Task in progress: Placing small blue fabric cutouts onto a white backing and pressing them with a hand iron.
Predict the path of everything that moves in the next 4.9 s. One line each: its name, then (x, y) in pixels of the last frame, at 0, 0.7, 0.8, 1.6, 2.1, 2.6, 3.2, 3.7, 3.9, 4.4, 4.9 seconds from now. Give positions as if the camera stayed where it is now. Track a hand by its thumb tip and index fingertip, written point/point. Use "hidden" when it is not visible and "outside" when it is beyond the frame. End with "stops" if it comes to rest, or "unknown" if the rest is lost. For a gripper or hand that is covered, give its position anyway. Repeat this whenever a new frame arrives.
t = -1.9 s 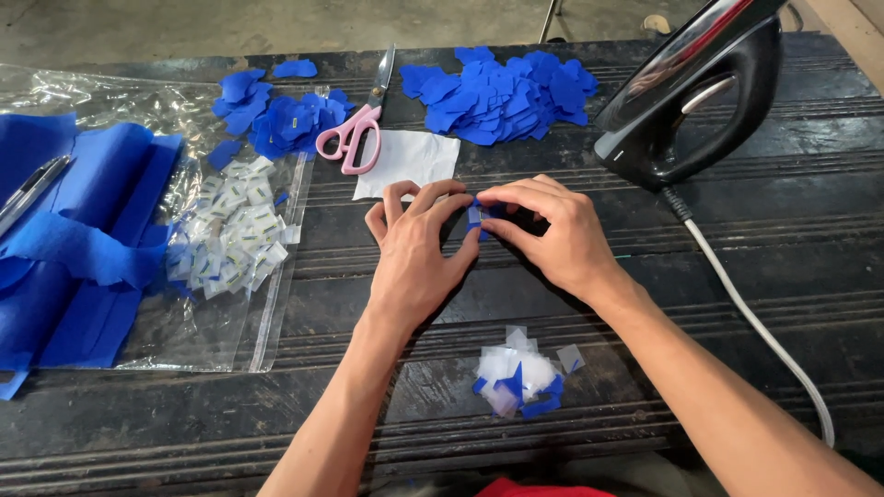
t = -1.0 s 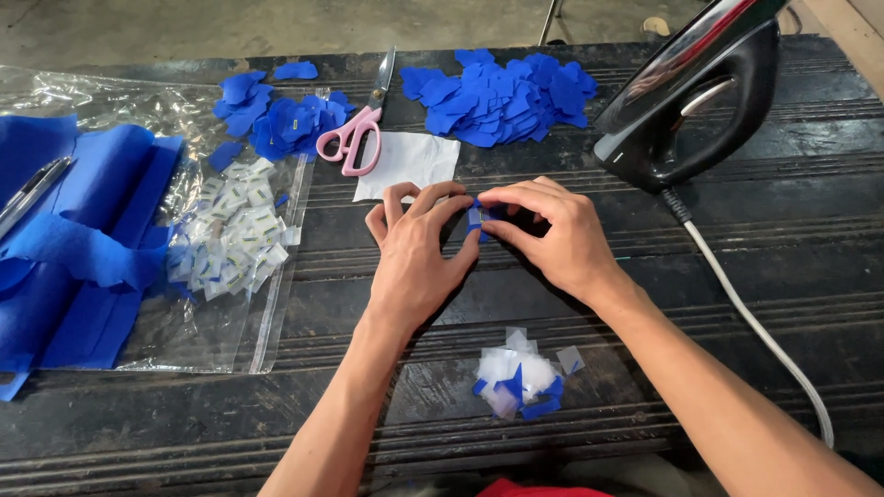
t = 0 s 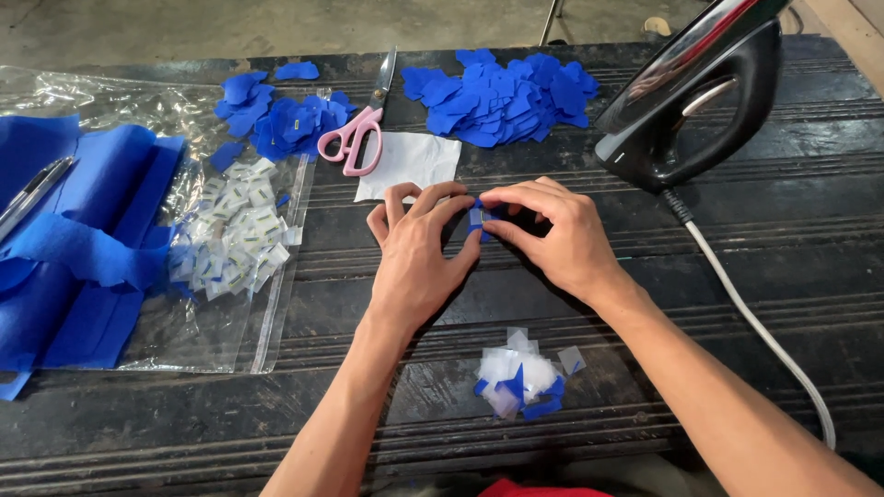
white square cloth: (412, 164) (412, 164) (412, 164) (412, 164) (412, 164) (412, 164) (413, 170) (436, 170) (467, 187) (484, 207) (486, 217)
left hand: (476, 236)/(473, 207) (475, 235)/(472, 206) (474, 235)/(471, 206) (476, 236)/(471, 206) (475, 235)/(470, 206) (464, 225)/(464, 191) (420, 214)/(427, 186) (443, 205)/(448, 191) (472, 222)/(479, 210) (436, 210)/(436, 196) (444, 221)/(438, 208)
right hand: (485, 224)/(482, 198) (485, 226)/(486, 195) (485, 226)/(486, 195) (488, 227)/(486, 195) (488, 228)/(489, 195) (488, 227)/(488, 195) (488, 228)/(493, 194) (506, 190)/(499, 177) (531, 176)/(507, 154) (536, 178)/(511, 181) (537, 181)/(518, 194)

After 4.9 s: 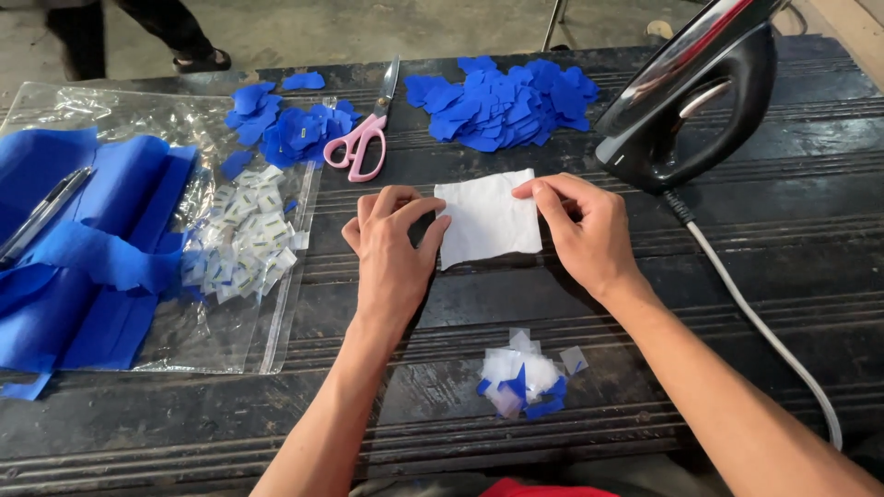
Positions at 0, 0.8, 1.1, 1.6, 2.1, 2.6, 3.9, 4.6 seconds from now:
black clothes iron: (693, 104) (693, 104) (693, 104) (685, 106) (633, 113) (562, 154) (608, 239) (606, 244)
right hand: (537, 183)/(518, 196) (613, 161)/(628, 169) (671, 146)/(711, 172) (717, 127)/(723, 132) (670, 121)/(678, 121) (588, 121)/(602, 115) (571, 211)/(619, 189) (592, 212)/(644, 187)

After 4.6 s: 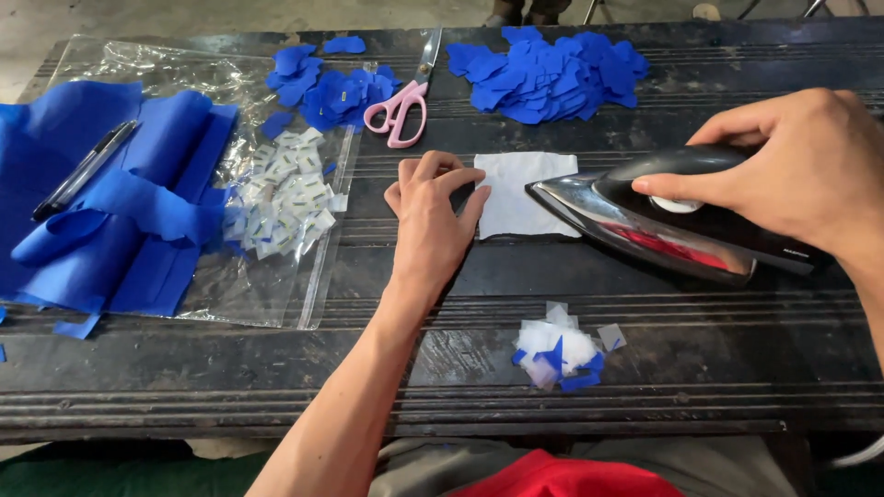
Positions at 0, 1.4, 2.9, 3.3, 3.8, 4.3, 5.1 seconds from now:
black clothes iron: (663, 214) (648, 208) (654, 208) (653, 209) (676, 181) (743, 56) (760, 80)
right hand: (646, 183)/(704, 160) (629, 186)/(686, 143) (640, 189)/(691, 143) (638, 191)/(686, 147) (657, 156)/(710, 119) outside/(850, 4) (820, 48)/(805, 81)

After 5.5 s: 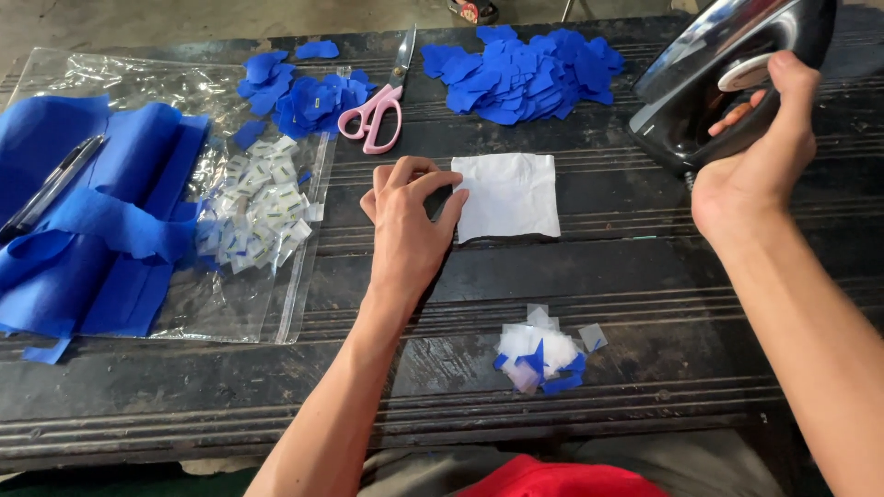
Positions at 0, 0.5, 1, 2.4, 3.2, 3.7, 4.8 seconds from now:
white square cloth: (506, 196) (506, 195) (505, 191) (466, 161) (441, 140) stops
left hand: (465, 194)/(464, 183) (467, 195)/(464, 182) (466, 193)/(458, 183) (429, 187)/(441, 166) (453, 167)/(461, 162) (511, 220)/(512, 177) (503, 212)/(506, 183)
right hand: (786, 60)/(766, 91) (763, 110)/(812, 119) (535, 225)/(532, 204) (532, 207)/(524, 201) (526, 198)/(525, 188) (521, 201)/(525, 185) (516, 195)/(517, 174)

